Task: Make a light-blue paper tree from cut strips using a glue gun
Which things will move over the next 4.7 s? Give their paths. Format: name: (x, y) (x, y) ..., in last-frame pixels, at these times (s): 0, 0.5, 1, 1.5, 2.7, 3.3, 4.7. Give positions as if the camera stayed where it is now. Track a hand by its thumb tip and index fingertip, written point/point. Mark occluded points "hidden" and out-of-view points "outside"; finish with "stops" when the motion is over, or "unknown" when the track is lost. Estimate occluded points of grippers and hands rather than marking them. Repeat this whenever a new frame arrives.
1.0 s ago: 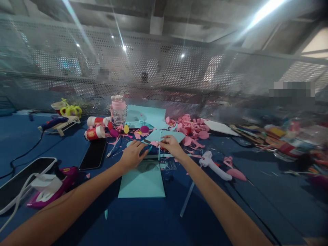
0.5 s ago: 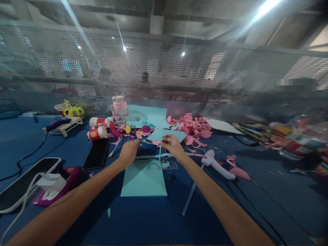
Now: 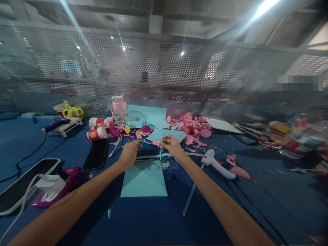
light-blue rolled paper stick: (161, 145) (158, 145) (153, 158) (149, 160) (149, 158) (148, 158) (172, 154)
long light-blue paper strip: (162, 156) (160, 156) (160, 156) (167, 155) (170, 155) (169, 155) (156, 154)
left hand: (139, 143)/(142, 146) (136, 137)/(135, 130) (148, 143)/(148, 130) (146, 143)/(150, 137) (147, 143)/(144, 148) (146, 143)/(143, 149) (181, 144)/(178, 148)
right hand: (158, 142)/(164, 139) (156, 144)/(160, 139) (150, 151)/(148, 149) (147, 154)/(143, 153) (145, 155)/(142, 155) (145, 155)/(142, 154) (190, 159)/(192, 152)

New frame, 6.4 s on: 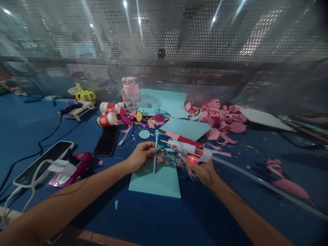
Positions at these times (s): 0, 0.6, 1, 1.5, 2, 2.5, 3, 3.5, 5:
light-blue rolled paper stick: (155, 152) (156, 153) (156, 154) (156, 154) (156, 155) (157, 155) (157, 156) (157, 157) (175, 155)
white hot glue gun: (194, 152) (191, 153) (190, 154) (190, 154) (192, 154) (192, 154) (193, 154) (192, 154) (243, 174)
left hand: (160, 149)/(159, 150) (161, 150)/(160, 151) (161, 151)/(160, 151) (162, 151)/(160, 152) (162, 151)/(160, 152) (162, 151)/(161, 154) (162, 152)/(161, 155) (162, 153)/(161, 156) (176, 145)/(171, 146)
right hand: (179, 157)/(181, 159) (178, 157)/(190, 169) (178, 156)/(181, 162) (179, 156)/(180, 163) (179, 157)/(178, 161) (179, 158)/(182, 162) (180, 157)/(179, 158) (179, 158)/(182, 161) (197, 162)/(197, 154)

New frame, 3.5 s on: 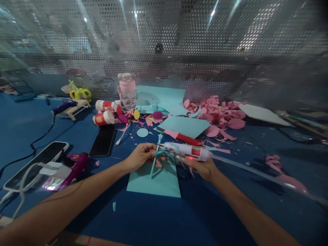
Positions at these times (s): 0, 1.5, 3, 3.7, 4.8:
light-blue rolled paper stick: (156, 156) (174, 154) (178, 140) (181, 134) (179, 142)
long light-blue paper strip: (170, 151) (170, 151) (157, 140) (167, 142) (161, 132)
white hot glue gun: (192, 152) (241, 169) stops
left hand: (161, 152)/(160, 155) (175, 143)/(169, 144) (153, 140)/(157, 132) (170, 148)/(167, 147) (165, 127)/(164, 131)
right hand: (179, 157)/(181, 159) (197, 160)/(197, 152) (173, 145)/(176, 153) (179, 139)/(180, 152) (173, 147)/(177, 156)

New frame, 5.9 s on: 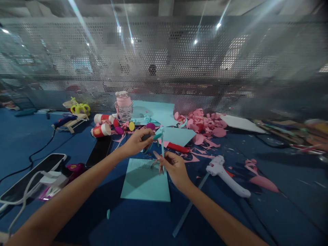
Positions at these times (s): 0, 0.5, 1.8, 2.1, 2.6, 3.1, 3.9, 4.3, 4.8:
long light-blue paper strip: (153, 140) (154, 138) (150, 137) (150, 137) (150, 137) (150, 137) (153, 137) (141, 144) (151, 141)
left hand: (156, 137)/(152, 141) (157, 137)/(151, 143) (159, 138)/(156, 135) (159, 140)/(162, 136) (159, 142)/(163, 133) (160, 140)/(161, 131) (150, 136)/(153, 127) (149, 138)/(154, 138) (154, 138)/(160, 130)
right hand: (159, 156)/(161, 164) (159, 156)/(162, 164) (152, 159)/(157, 167) (153, 159)/(157, 165) (153, 159)/(157, 166) (153, 159)/(156, 166) (162, 150)/(160, 157) (161, 151)/(158, 158) (159, 153)/(159, 159)

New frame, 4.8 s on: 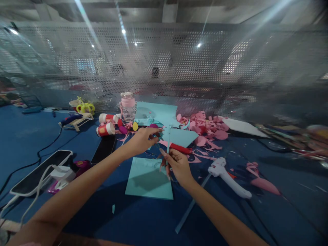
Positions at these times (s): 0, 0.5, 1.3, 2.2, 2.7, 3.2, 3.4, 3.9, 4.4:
light-blue rolled paper stick: (168, 148) (165, 150) (170, 146) (167, 147) (167, 148) (166, 149) (166, 148) (167, 148) (162, 150)
long light-blue paper strip: (155, 141) (158, 137) (159, 137) (182, 136) (190, 156) (193, 160) (185, 154) (183, 149) (184, 149)
left hand: (158, 138)/(164, 130) (166, 144)/(163, 125) (159, 143)/(160, 129) (165, 141)/(172, 136) (167, 148)/(173, 133) (164, 145)/(168, 130) (162, 143)/(167, 129) (156, 145)/(167, 127) (166, 148)/(169, 132)
right hand: (163, 152)/(163, 158) (160, 154)/(159, 163) (165, 151)/(167, 150) (160, 156)/(161, 157) (162, 155)/(166, 150) (164, 155)/(165, 150) (163, 155)/(161, 157) (163, 156)/(164, 150) (161, 157)/(165, 147)

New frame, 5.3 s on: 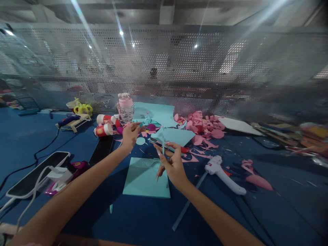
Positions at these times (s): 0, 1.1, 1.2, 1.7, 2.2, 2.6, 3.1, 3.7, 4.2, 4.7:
light-blue rolled paper stick: (163, 146) (161, 146) (161, 146) (160, 146) (155, 146) (150, 139) (137, 143) (155, 149) (166, 148) (167, 149)
long light-blue paper strip: (151, 132) (152, 144) (153, 143) (161, 135) (193, 160) (176, 155) (155, 164) (146, 206) (142, 172) (144, 163)
left hand: (143, 125)/(141, 122) (154, 138)/(157, 133) (156, 138)/(159, 131) (163, 142)/(164, 133) (160, 142)/(157, 132) (149, 134)/(151, 130) (137, 143)/(146, 137) (157, 149)/(161, 144) (161, 141)/(161, 142) (158, 150)/(160, 147)
right hand: (161, 154)/(167, 148) (158, 154)/(160, 153) (158, 154)/(159, 154) (157, 155)/(159, 147) (174, 152)/(167, 142) (208, 162)/(176, 135) (195, 135)/(184, 138) (151, 160)/(153, 155) (161, 149)/(162, 151) (162, 149)/(165, 154)

